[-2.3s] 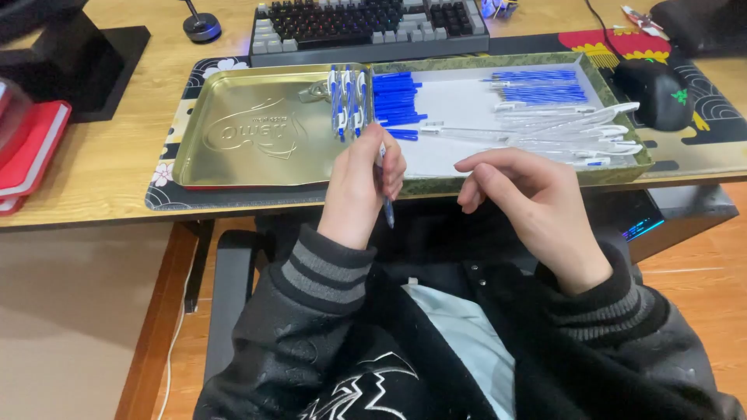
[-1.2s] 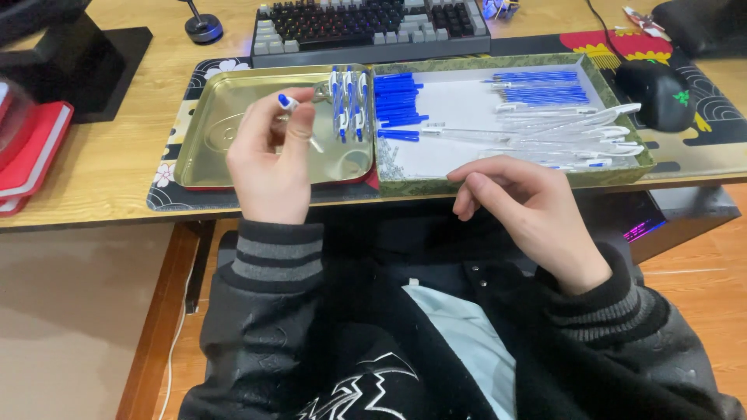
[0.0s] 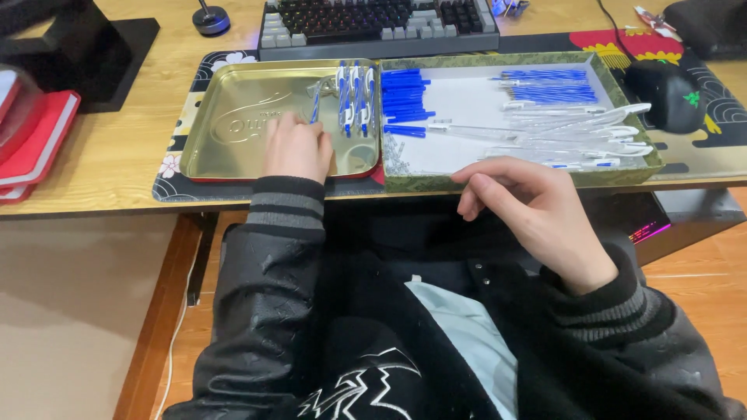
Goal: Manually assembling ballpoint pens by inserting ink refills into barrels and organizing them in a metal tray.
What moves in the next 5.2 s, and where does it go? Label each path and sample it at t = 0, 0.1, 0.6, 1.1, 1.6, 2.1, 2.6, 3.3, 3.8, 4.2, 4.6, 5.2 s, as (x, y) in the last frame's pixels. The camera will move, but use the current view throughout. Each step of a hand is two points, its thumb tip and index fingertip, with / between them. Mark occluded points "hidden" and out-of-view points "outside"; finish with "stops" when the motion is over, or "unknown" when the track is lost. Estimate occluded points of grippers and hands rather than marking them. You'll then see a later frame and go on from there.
assembled blue and white ballpoint pen: (314, 111) (317, 111) (336, 102) (334, 97) (333, 97) stops
left hand: (324, 133)/(322, 138) (324, 129)/(327, 137) (339, 120)/(337, 123) (344, 111)/(340, 116) (342, 104)/(335, 90) (438, 158)/(453, 137) (464, 166)/(483, 154) (468, 180)/(497, 164) (463, 175)/(493, 168) (462, 172)/(486, 165) (469, 178)/(490, 161) (462, 180)/(492, 169)
right hand: (476, 179)/(454, 186) (474, 179)/(456, 186) (470, 181)/(452, 188) (468, 183)/(449, 189) (506, 151)/(488, 153) (485, 155)/(472, 155) (478, 173)/(470, 164) (482, 180)/(482, 182) (489, 176)/(491, 175) (476, 177)/(471, 170) (481, 179)/(481, 175) (566, 123)/(570, 135)

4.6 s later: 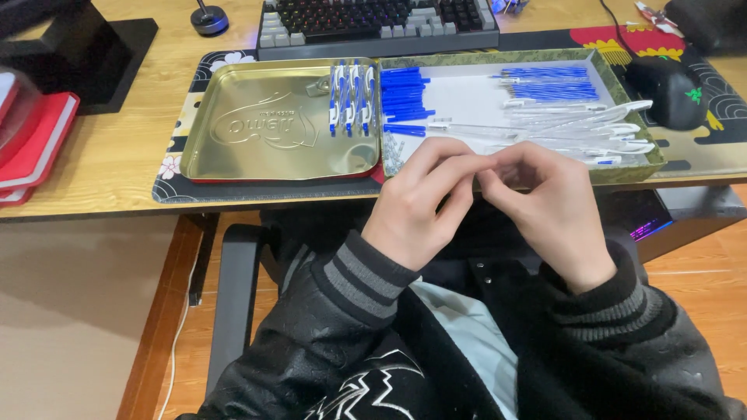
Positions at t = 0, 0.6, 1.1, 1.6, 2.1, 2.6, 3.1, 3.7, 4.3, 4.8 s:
clear pen barrel with white clip: hidden hidden (572, 116) (569, 84) (454, 79) (413, 71) (399, 71) (371, 63) (333, 128) (347, 128)
left hand: (469, 175)/(490, 157) (463, 177)/(492, 165) (480, 195)/(500, 185) (470, 182)/(488, 166) (419, 136)/(420, 112) (392, 122)/(393, 101) (383, 120)/(373, 86) (360, 111)/(346, 77) (346, 105)/(339, 77) (371, 124)/(367, 99)
right hand: (482, 175)/(481, 171) (566, 118)/(570, 131) (592, 121)/(597, 113) (579, 95)/(580, 87) (447, 130)/(432, 125) (402, 172)/(399, 164) (401, 146)/(397, 146) (393, 142)/(390, 146) (390, 145)/(389, 143) (386, 139)/(390, 144)

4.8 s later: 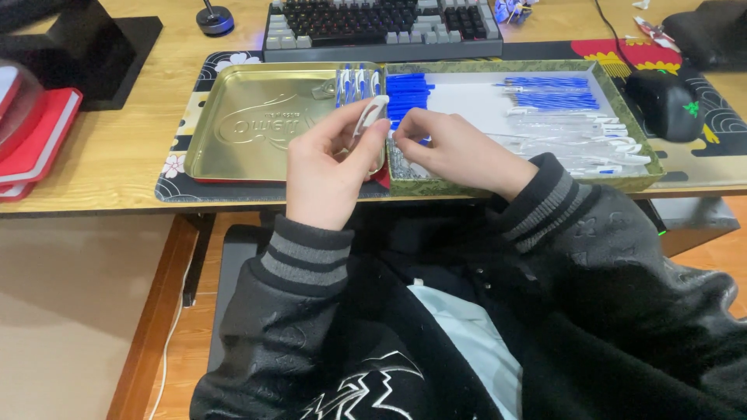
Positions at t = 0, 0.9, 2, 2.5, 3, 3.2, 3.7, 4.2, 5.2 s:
clear pen barrel with white clip: (361, 131) (373, 161) (374, 162) (376, 161) (372, 160) (366, 156) (402, 175) (400, 175) (387, 168)
thin blue ink refill: hidden hidden hidden (530, 83) (524, 73) (498, 76) (464, 147) (456, 155) hidden
left hand: (385, 128)/(381, 102) (408, 145)/(410, 141) (408, 138)/(412, 137) (409, 140)/(416, 137) (403, 139)/(414, 131) (395, 137)/(401, 132) (442, 164)/(443, 163) (439, 161)/(438, 160) (424, 153)/(424, 145)
right hand: (396, 143)/(399, 147) (422, 135)/(413, 133) (513, 91)/(530, 96) (525, 77)/(530, 74) (535, 68)/(538, 70) (505, 81)/(505, 78) (493, 146)/(487, 146) (483, 153)/(476, 156) (418, 123)/(417, 115)

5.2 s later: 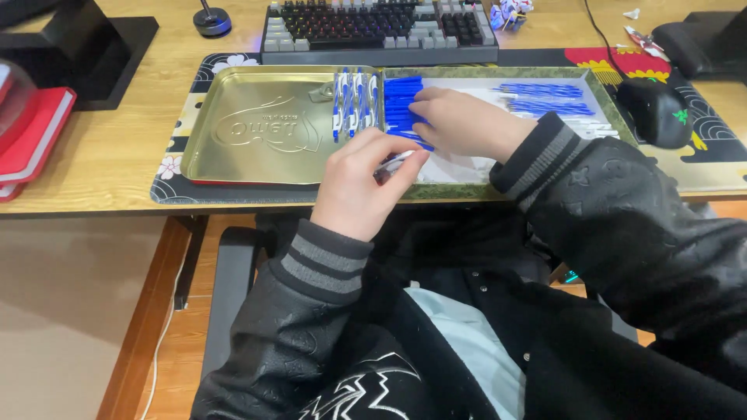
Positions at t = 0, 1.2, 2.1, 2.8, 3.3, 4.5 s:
clear pen barrel with white clip: (384, 170) (420, 182) (429, 204) (427, 203) (425, 200) (463, 192)
blue plastic pen plunger: (410, 124) (494, 172) (515, 182) (494, 180) (477, 182) (516, 194)
left hand: (421, 156)/(420, 149) (454, 173)/(459, 169) (483, 198)/(485, 188) (477, 192)/(484, 181) (472, 189)/(476, 189) (469, 198)/(470, 191)
right hand: (413, 126)/(412, 119) (495, 185)/(479, 167) (497, 177)/(501, 189) (512, 184)/(500, 173) (490, 191)/(470, 178) (553, 171)/(494, 184)

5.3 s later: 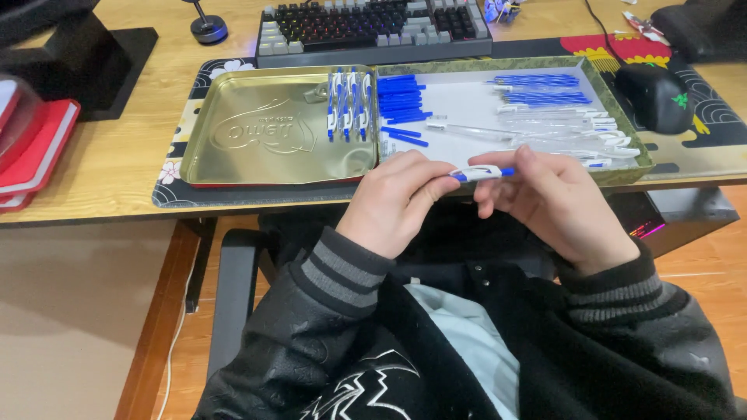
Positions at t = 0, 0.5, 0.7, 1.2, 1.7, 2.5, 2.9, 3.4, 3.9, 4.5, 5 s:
clear pen barrel with white clip: (444, 180) (434, 181) (435, 187) (443, 183) (308, 105) (308, 106) (324, 96) (324, 95) (324, 93) (324, 90) (326, 98)
blue plastic pen plunger: (500, 173) (486, 171) (490, 167) (495, 174) (331, 75) (312, 89) (326, 81) (326, 79) (324, 77) stops
clear pen barrel with white clip: hidden hidden hidden hidden hidden hidden hidden hidden (561, 144) (569, 121) (575, 92)
left hand: (451, 182)/(452, 175) (451, 182)/(450, 168) (458, 186)/(458, 174) (460, 185)/(459, 177) (309, 106)/(315, 109) (314, 121)/(308, 117) (330, 122)/(324, 115) (345, 104)/(332, 122) (352, 101)/(333, 117) (358, 94)/(326, 98) (343, 90)/(318, 77)
right hand: (519, 151)/(471, 166) (499, 157)/(477, 167) (506, 153)/(481, 166) (509, 159)/(478, 169) (543, 129)/(500, 135) (510, 151)/(486, 159) (526, 138)/(506, 145) (568, 128)/(563, 128) (565, 155)/(566, 147) (570, 129)/(578, 126) (578, 92)/(581, 82)

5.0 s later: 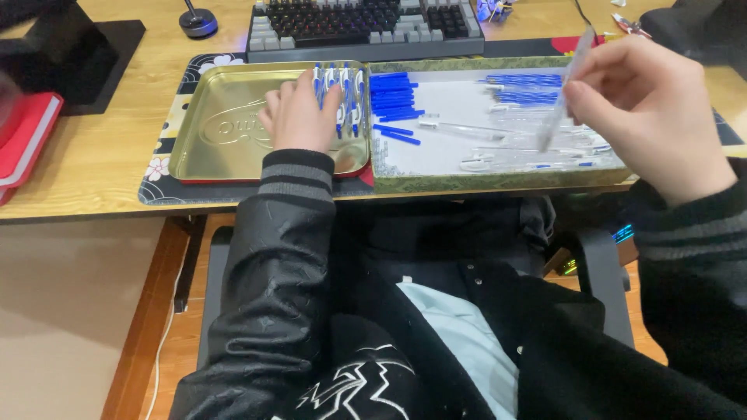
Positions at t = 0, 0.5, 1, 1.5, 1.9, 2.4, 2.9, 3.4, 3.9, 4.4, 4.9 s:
clear pen barrel with white clip: (319, 92) (299, 85) stops
clear pen barrel with white clip: (566, 90) (403, 118) (391, 97) (332, 107) (334, 115) (328, 115) (322, 116) (322, 117) (323, 118) (396, 170) (391, 175)
left hand: (336, 85)/(310, 72) (373, 142)/(379, 132) (373, 133)/(372, 116) (323, 103)/(326, 82) (321, 105)/(333, 91) (314, 101)/(324, 89) (310, 102)/(321, 89) (312, 104)/(325, 99) (336, 117)/(329, 110) (432, 164)/(433, 147) (432, 162)/(431, 148)
right hand: (569, 90)/(572, 80) (415, 131)/(402, 123) (397, 114)/(378, 110) (385, 163)/(382, 157) (387, 162)/(386, 156) (398, 156)/(392, 152) (403, 160)/(388, 156) (409, 147)/(393, 139) (423, 126)/(414, 119) (430, 130)/(428, 119) (418, 148)/(404, 120)

